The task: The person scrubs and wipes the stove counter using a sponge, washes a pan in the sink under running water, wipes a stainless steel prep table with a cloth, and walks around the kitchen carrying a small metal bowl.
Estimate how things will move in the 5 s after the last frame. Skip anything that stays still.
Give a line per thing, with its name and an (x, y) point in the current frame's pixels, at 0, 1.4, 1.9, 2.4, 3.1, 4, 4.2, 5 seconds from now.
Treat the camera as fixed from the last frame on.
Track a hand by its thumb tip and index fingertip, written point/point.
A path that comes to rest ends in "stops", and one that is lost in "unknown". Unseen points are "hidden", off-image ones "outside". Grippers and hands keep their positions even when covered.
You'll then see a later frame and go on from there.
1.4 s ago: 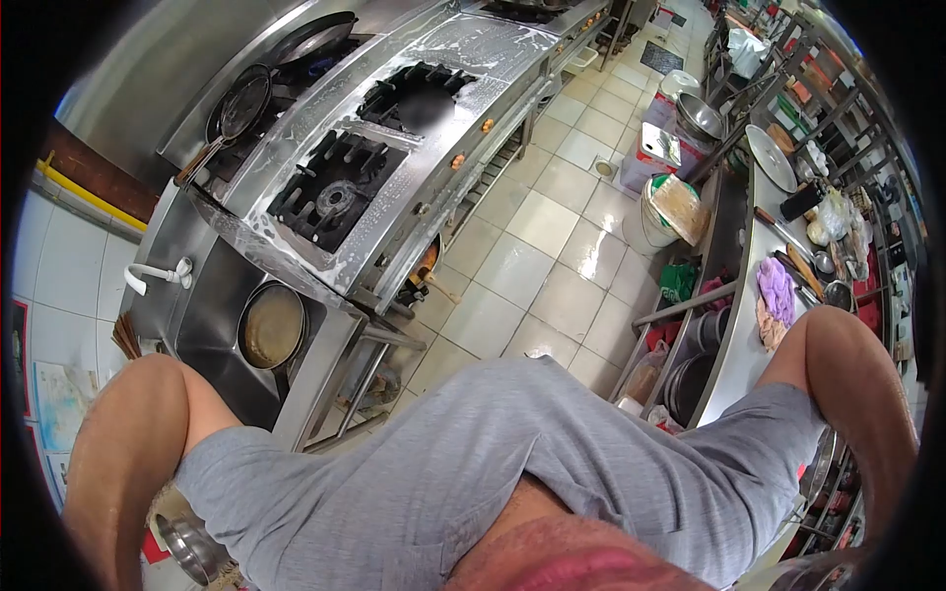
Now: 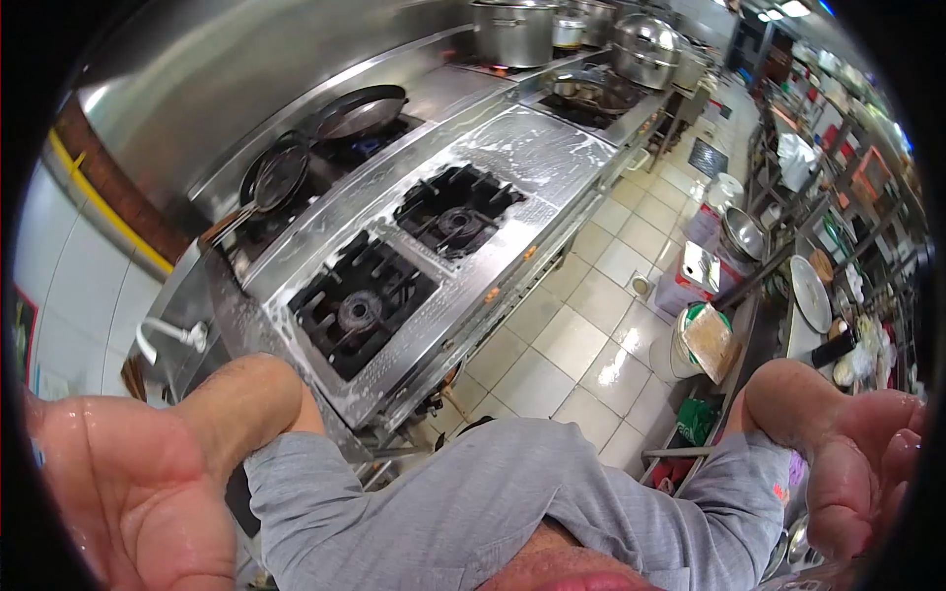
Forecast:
purple cloth: (797, 470) (815, 426) (801, 428) (803, 432) (807, 428) (823, 420) (839, 383) (814, 367)
large ladle with brown wooden grip: (819, 392) (819, 392) (819, 392) (819, 392) (827, 403) (821, 416) (838, 415) (835, 415)
small all-steel ladle: hidden (830, 398) (830, 398) (830, 398) (830, 398) (841, 401) (850, 393) (858, 404)

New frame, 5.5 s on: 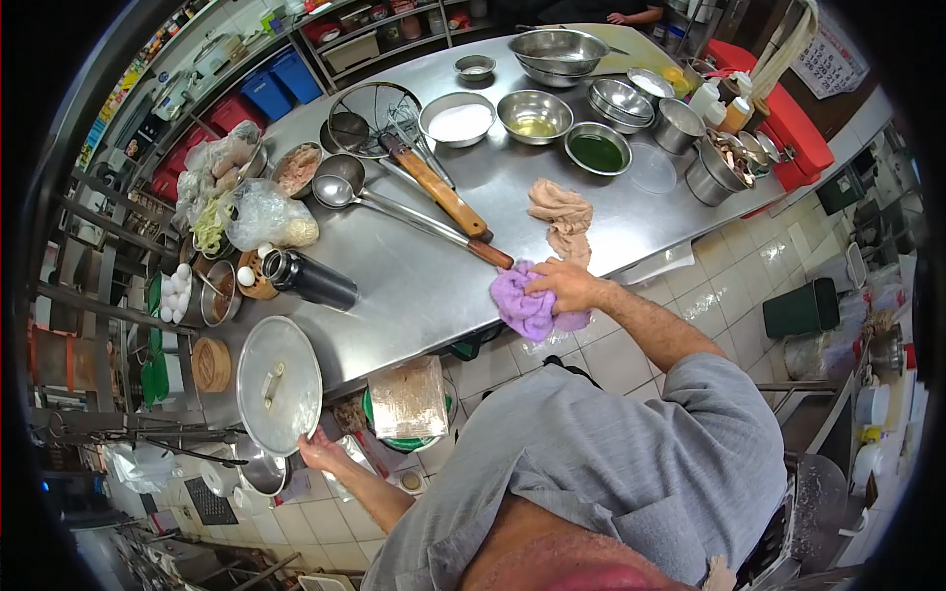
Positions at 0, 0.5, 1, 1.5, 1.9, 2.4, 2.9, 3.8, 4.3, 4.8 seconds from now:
purple cloth: (528, 300) (573, 252) (596, 239) (615, 237) (615, 234) stops
beige rag: (562, 217) (564, 194) (565, 183) (570, 173) stops
large round metal pot lid: (278, 384) (379, 435) (496, 280) (494, 214) (492, 204) stops
left hand: (299, 435)/(302, 430) (410, 517)/(407, 509) (476, 355)/(466, 346) (477, 257)/(477, 256) (476, 251)/(476, 248) (473, 352)/(459, 352) (518, 452)/(516, 460) (541, 439)/(537, 446) (568, 448)/(564, 458) (576, 450)/(570, 459)
right hand: (554, 309)/(529, 292) (597, 250)/(576, 230) (624, 241)/(608, 217) (641, 240)/(628, 214) (638, 240)/(627, 213) (633, 233)/(624, 206) (624, 234)/(616, 201) (475, 79)/(470, 75) (479, 76)/(484, 66) (466, 69)/(470, 66)

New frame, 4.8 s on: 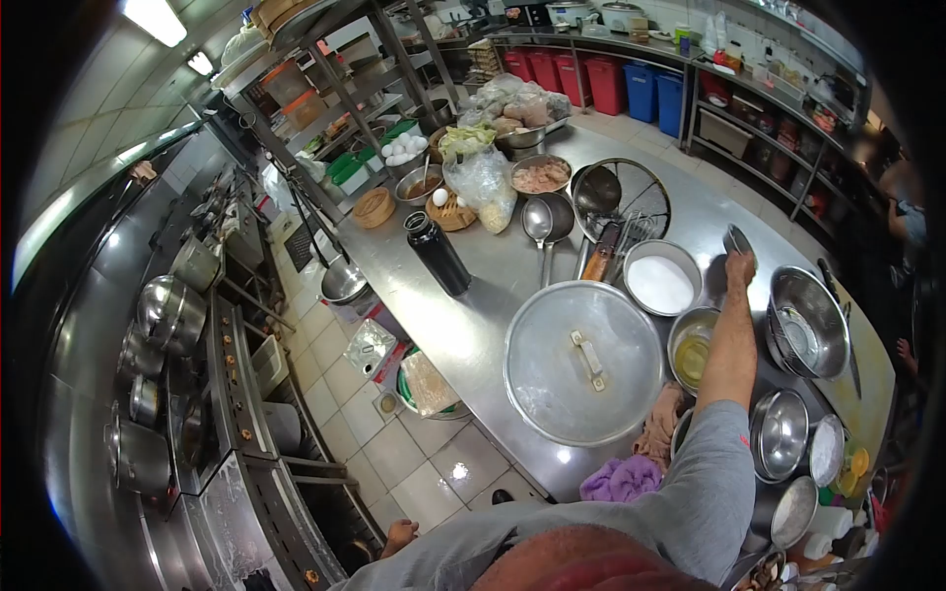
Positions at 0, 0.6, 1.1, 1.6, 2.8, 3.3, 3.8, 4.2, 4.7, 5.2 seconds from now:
small metal bowl: (738, 244) (804, 413) hidden hidden hidden hidden hidden hidden hidden hidden
left hand: (418, 523)/(412, 521) (443, 481)/(441, 476) (490, 513)/(484, 508) outside unknown
right hand: (733, 250)/(741, 251) (775, 473)/(783, 461) unknown

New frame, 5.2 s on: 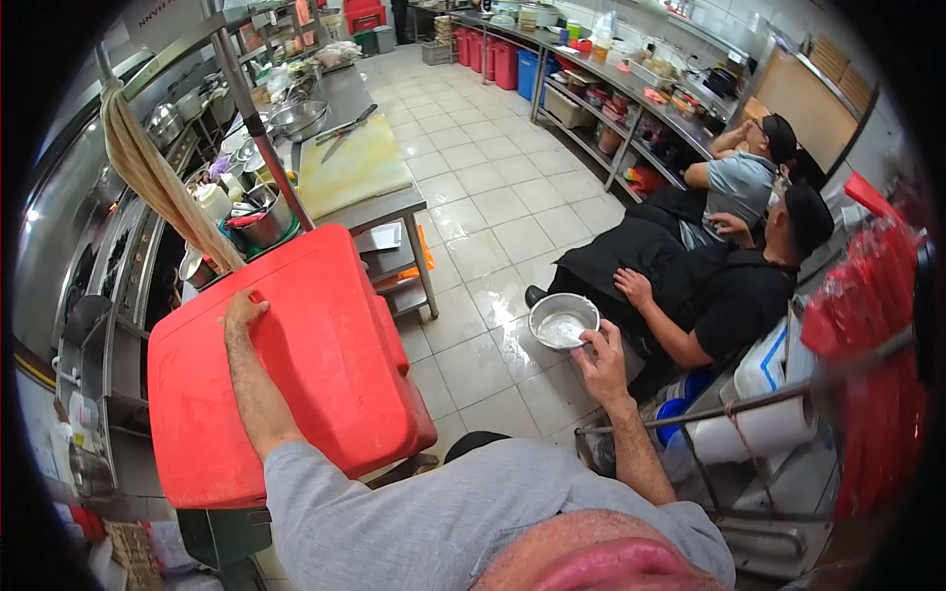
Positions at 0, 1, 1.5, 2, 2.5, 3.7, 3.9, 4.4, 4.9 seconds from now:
small metal bowl: (563, 321) (492, 126) (491, 73) (511, 70) (519, 47) (505, 24) (507, 24) stops
left hand: (268, 307)/(252, 290) (389, 119)/(382, 113) (416, 100)/(407, 100) (437, 72)/(433, 72) (428, 113)/(427, 115) (453, 71)/(450, 74) (456, 68)/(454, 71) (440, 53)/(439, 56) (441, 53)/(438, 56)
right hand: (574, 353)/(582, 337) (501, 131)/(504, 126) (498, 75)/(500, 72) (514, 69)/(517, 68) (521, 46)/(524, 46) (507, 23)/(509, 24) stops

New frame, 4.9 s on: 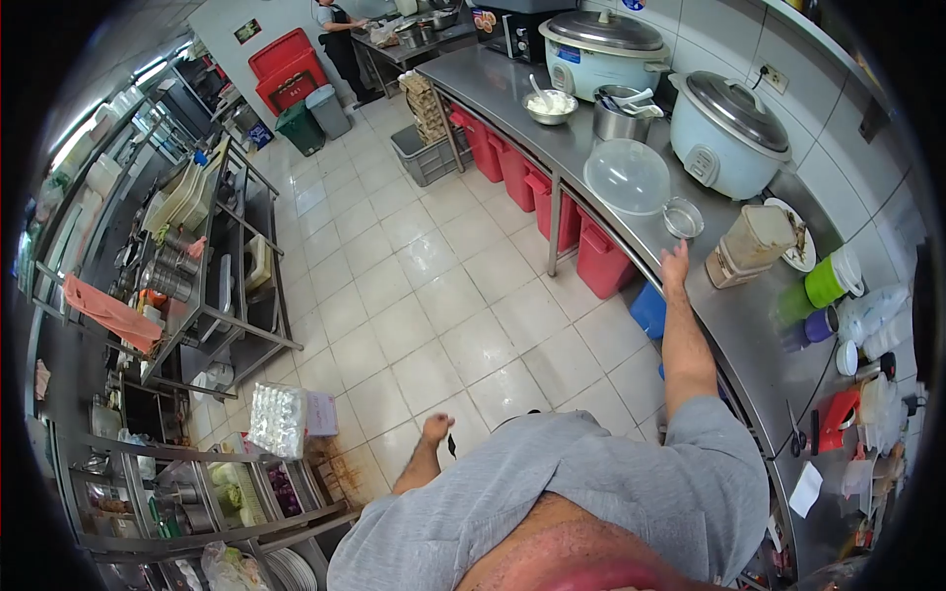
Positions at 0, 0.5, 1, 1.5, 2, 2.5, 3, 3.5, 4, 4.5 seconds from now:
left hand: (453, 420)/(447, 418) (449, 429)/(443, 427) (547, 461)/(542, 449) (652, 489)/(652, 484) (685, 567)/(689, 561) outside outside outside outside unknown
right hand: (663, 253)/(680, 240) (618, 390)/(618, 382) (659, 551)/(664, 547) outside outside outside outside outside unknown

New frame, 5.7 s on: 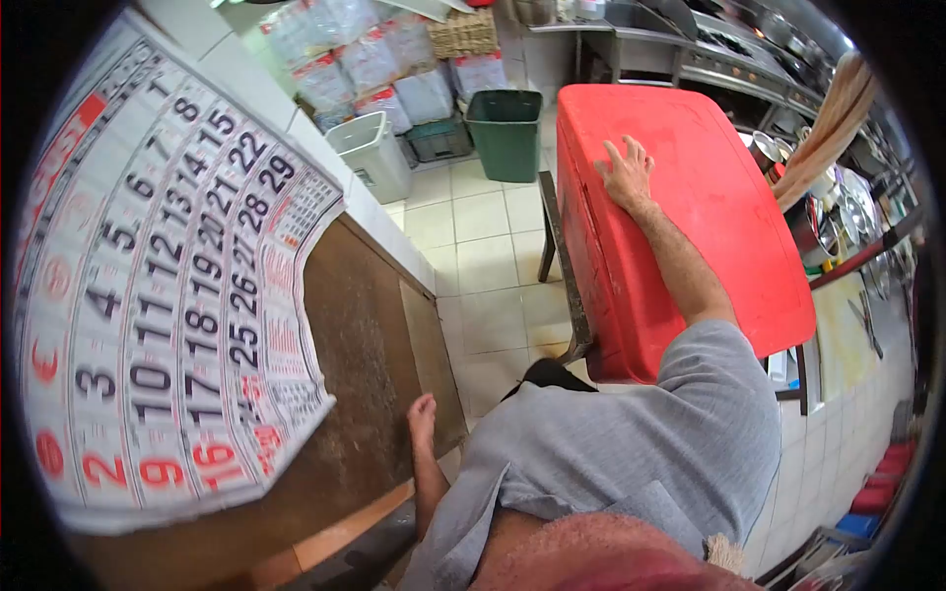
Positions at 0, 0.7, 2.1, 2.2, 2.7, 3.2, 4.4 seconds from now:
left hand: (434, 401)/(432, 397) (442, 192)/(443, 190) (557, 60)/(560, 61) (574, 60)/(577, 61) (638, 52)/(641, 53) (678, 62)/(680, 64) (800, 125)/(802, 130)
right hand: (599, 164)/(607, 142) (618, 85)/(634, 78) (701, 99)/(719, 108) (702, 100)/(719, 107) (708, 61)/(719, 64) (751, 85)/(761, 90) (825, 156)/(829, 163)

